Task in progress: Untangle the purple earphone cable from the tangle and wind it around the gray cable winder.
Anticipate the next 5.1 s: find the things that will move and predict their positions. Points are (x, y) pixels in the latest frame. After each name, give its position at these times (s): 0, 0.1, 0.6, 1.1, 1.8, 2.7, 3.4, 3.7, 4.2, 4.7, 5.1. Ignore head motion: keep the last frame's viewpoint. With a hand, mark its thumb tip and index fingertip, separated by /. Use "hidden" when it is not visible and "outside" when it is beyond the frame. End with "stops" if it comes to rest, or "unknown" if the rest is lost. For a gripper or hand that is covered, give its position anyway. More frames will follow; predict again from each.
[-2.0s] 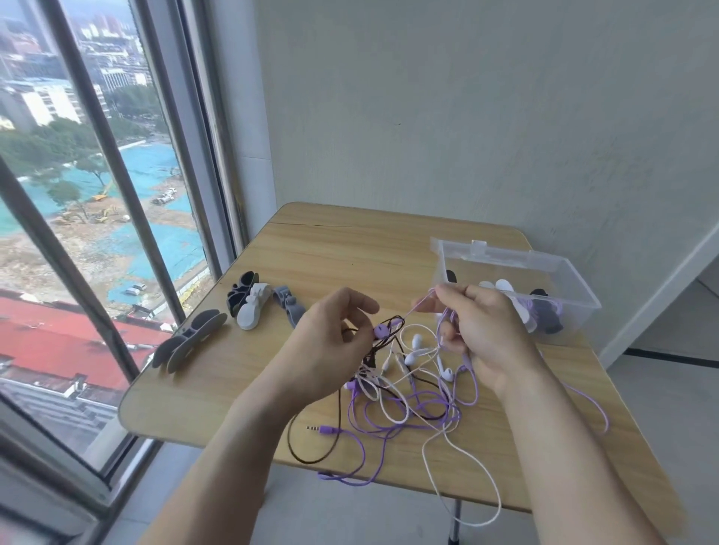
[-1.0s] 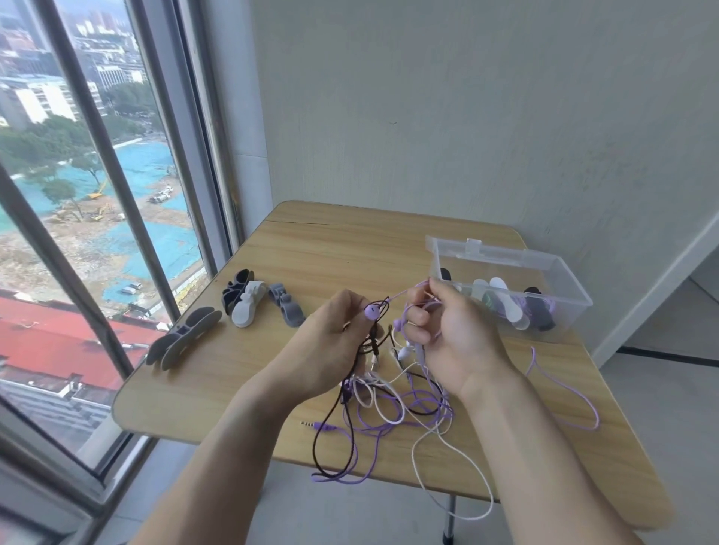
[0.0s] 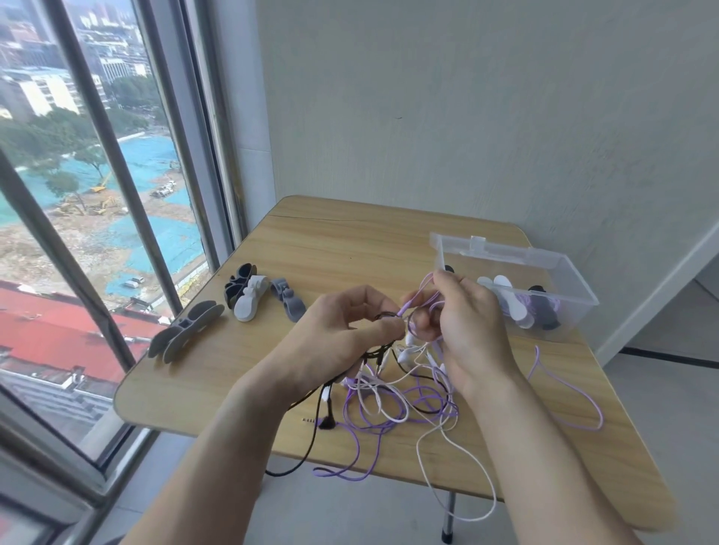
light purple earphones: (420, 303) (419, 306) (432, 318) (433, 309) (405, 338) (547, 411) (497, 411) (497, 409) (533, 382) (512, 345) (470, 373)
left hand: (407, 328)/(396, 326) (407, 334)/(398, 324) (387, 314)/(380, 310) (395, 313)/(374, 319) (382, 325)/(385, 337) (382, 300)/(379, 286) (470, 349)/(468, 336) (468, 347)/(473, 353) (438, 309)/(467, 308) (380, 269)/(380, 247) (358, 253)/(354, 237)
right hand: (434, 274)/(424, 290) (441, 272)/(427, 288) (419, 272)/(412, 294) (401, 294)/(415, 285) (399, 308)/(402, 308) (558, 365)/(571, 357) (489, 361)/(476, 342) (482, 358)/(481, 360) (509, 312)/(503, 342) (469, 309)/(444, 304) (418, 336)/(420, 368)

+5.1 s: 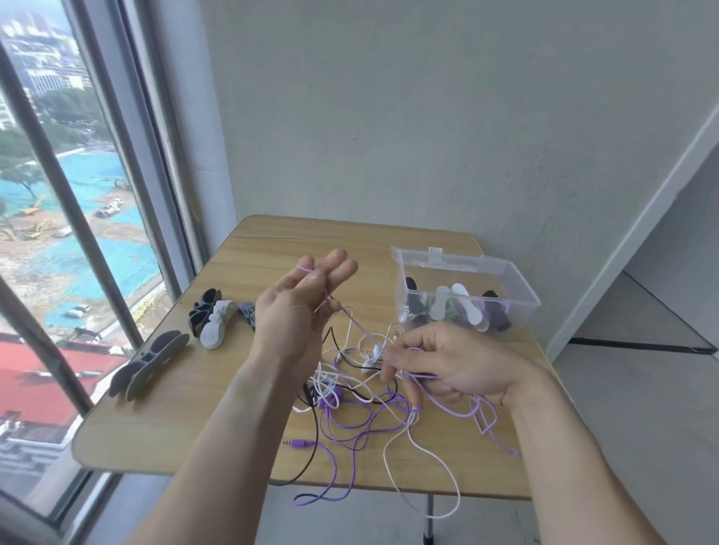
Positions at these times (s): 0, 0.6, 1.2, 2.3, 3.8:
light purple earphones: (433, 380) (424, 323) (397, 305) (414, 311) (349, 314)
left hand: (322, 275)/(318, 259) (362, 321)/(382, 318) (369, 312)/(384, 319) (349, 297)/(372, 296) (311, 269)/(320, 254)
right hand: (384, 349)/(387, 380) (427, 286)/(416, 318) (410, 285)/(415, 307) (436, 310)/(441, 338) (371, 335)/(372, 371)

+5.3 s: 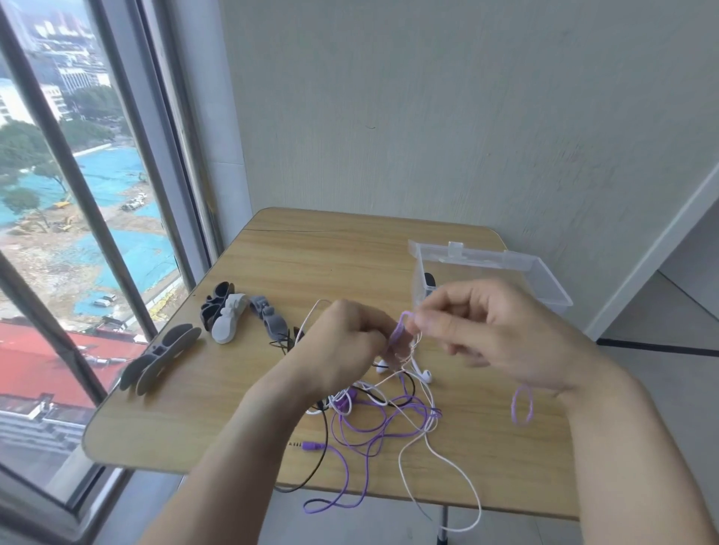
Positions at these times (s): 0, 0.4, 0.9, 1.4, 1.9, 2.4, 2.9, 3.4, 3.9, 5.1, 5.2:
light purple earphones: (400, 328) (373, 273) (386, 293) (369, 279) (386, 289) (362, 275) (393, 313) (364, 269) (336, 277) (402, 305) (418, 308)
left hand: (380, 337)/(405, 349) (362, 292)/(380, 287) (376, 297)/(400, 304) (348, 258)/(339, 287) (404, 290)/(401, 308) (342, 261)/(337, 270) (392, 293)/(399, 331) (330, 239)/(324, 277) (320, 256)/(348, 258) (393, 294)/(394, 336) (402, 302)/(388, 345)
right hand: (414, 319)/(412, 336) (437, 299)/(440, 314) (396, 328)/(396, 347) (434, 293)/(442, 328) (402, 310)/(395, 328) (424, 296)/(424, 327) (416, 290)/(407, 322) (427, 294)/(439, 335) (383, 330)/(411, 375) (407, 292)/(404, 314) (420, 283)/(420, 295)

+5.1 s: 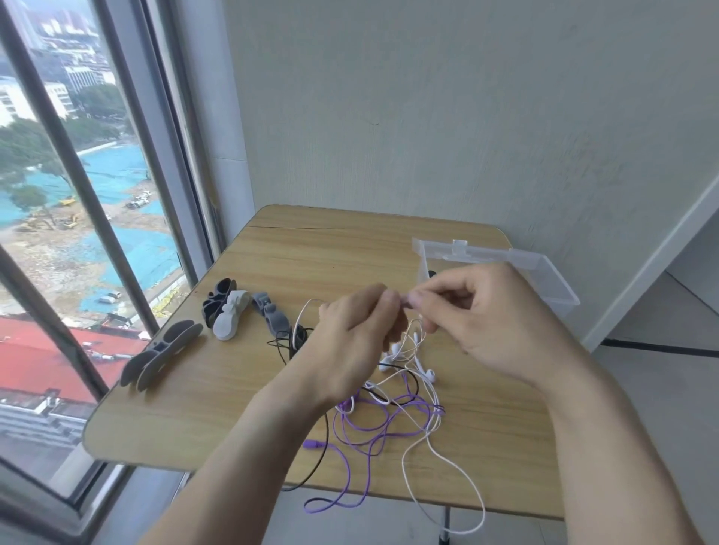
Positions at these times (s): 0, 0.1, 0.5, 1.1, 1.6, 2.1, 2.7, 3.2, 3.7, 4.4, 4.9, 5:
light purple earphones: (406, 302) (421, 306) (363, 279) (320, 305) (337, 310) (333, 319) (380, 287) (362, 302) (393, 276) (414, 312) (433, 331) (433, 325)
gray cable winder: (271, 314) (271, 314) (271, 314) (271, 314) (271, 314) (271, 314) (275, 311) (279, 310) (341, 269) (387, 307) (414, 330) (420, 320)
left hand: (396, 291)/(397, 334) (405, 299)/(391, 343) (349, 262)/(355, 287) (315, 298)/(305, 307) (326, 293)/(330, 307) (318, 316)/(317, 320) (270, 303)/(305, 263) (290, 299)/(290, 297) (360, 269)/(357, 266) (408, 318)/(399, 319) (431, 347)/(430, 298) (462, 333)/(454, 300)
right hand: (410, 289)/(407, 312) (424, 280)/(423, 293) (390, 274)/(363, 270) (337, 301)/(328, 289) (342, 313)/(329, 296) (337, 322)/(323, 318) (393, 283)/(379, 289) (377, 295)/(365, 299) (401, 277)/(388, 278) (417, 300)/(404, 310) (430, 319)/(426, 337) (436, 330)/(431, 348)

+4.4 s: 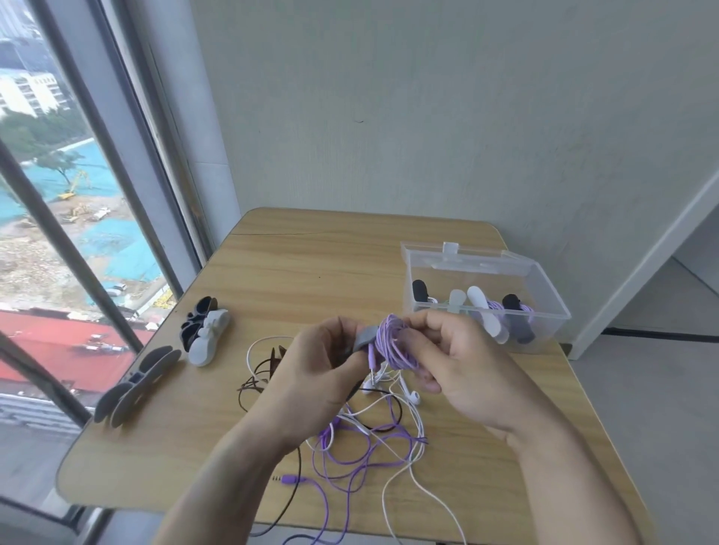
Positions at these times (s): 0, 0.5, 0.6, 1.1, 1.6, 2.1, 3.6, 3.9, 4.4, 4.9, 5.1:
light purple earphones: (392, 342) (410, 363) (410, 356) (433, 367) (464, 339) (438, 327) (428, 318) (420, 317) (423, 328) (420, 319) (424, 317)
gray cable winder: (363, 339) (391, 364) (396, 353) (435, 352) (444, 335) (415, 324) (398, 311) (387, 309) (383, 321) (388, 318) (395, 320)
left hand: (384, 353)/(377, 348) (405, 390)/(408, 328) (439, 370)/(432, 331) (473, 350)/(448, 342) (465, 333)/(453, 316) (431, 324)/(429, 307) (411, 317)/(410, 291) (405, 315)/(401, 297) (393, 328)/(392, 312) (397, 311)/(391, 301) (404, 317)/(396, 312)
right hand: (395, 329)/(382, 339) (410, 346)/(406, 366) (417, 357)/(410, 380) (428, 387)/(403, 385) (453, 342)/(441, 359) (443, 327)/(433, 341) (422, 329)/(421, 321) (420, 335)/(412, 325) (415, 342)/(418, 338) (420, 326)/(402, 318) (426, 320)/(406, 320)

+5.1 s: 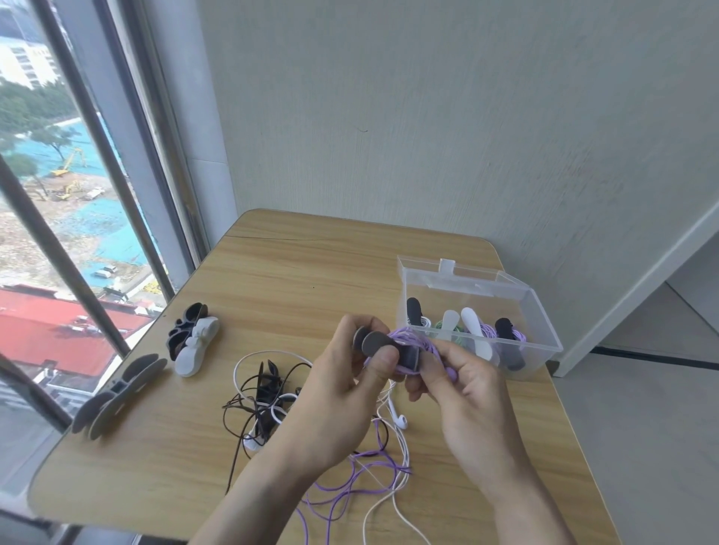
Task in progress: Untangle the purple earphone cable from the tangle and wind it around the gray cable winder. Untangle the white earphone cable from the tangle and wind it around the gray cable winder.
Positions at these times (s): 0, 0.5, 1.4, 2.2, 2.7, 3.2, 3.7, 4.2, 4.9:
light purple earphones: (417, 347) (401, 353) (412, 335) (459, 320) (477, 324) stops
gray cable winder: (388, 349) (379, 363) (426, 333) (468, 323) stops
tangle of white, black and purple earphones: (283, 416) (283, 416) (283, 416) (283, 416) (283, 416) (329, 350) (322, 357) (349, 364) (355, 386)
black cable winder: (267, 382) (267, 382) (267, 382) (267, 382) (267, 382) (292, 304) (304, 283) stops
left hand: (397, 349)/(390, 342) (393, 349)/(396, 341) (421, 349)/(434, 339) (345, 353)/(345, 336) (293, 390)/(253, 357) (269, 319)/(260, 305) (261, 336)/(254, 306) (362, 399)/(358, 398) (319, 341)/(328, 343)
right hand: (419, 350)/(398, 349) (409, 357)/(398, 339) (439, 313)/(419, 338) (481, 292)/(490, 311) (330, 484)/(337, 382) (374, 359)/(378, 345) (408, 377)/(421, 356) (365, 396)/(370, 401) (463, 337)/(452, 356)

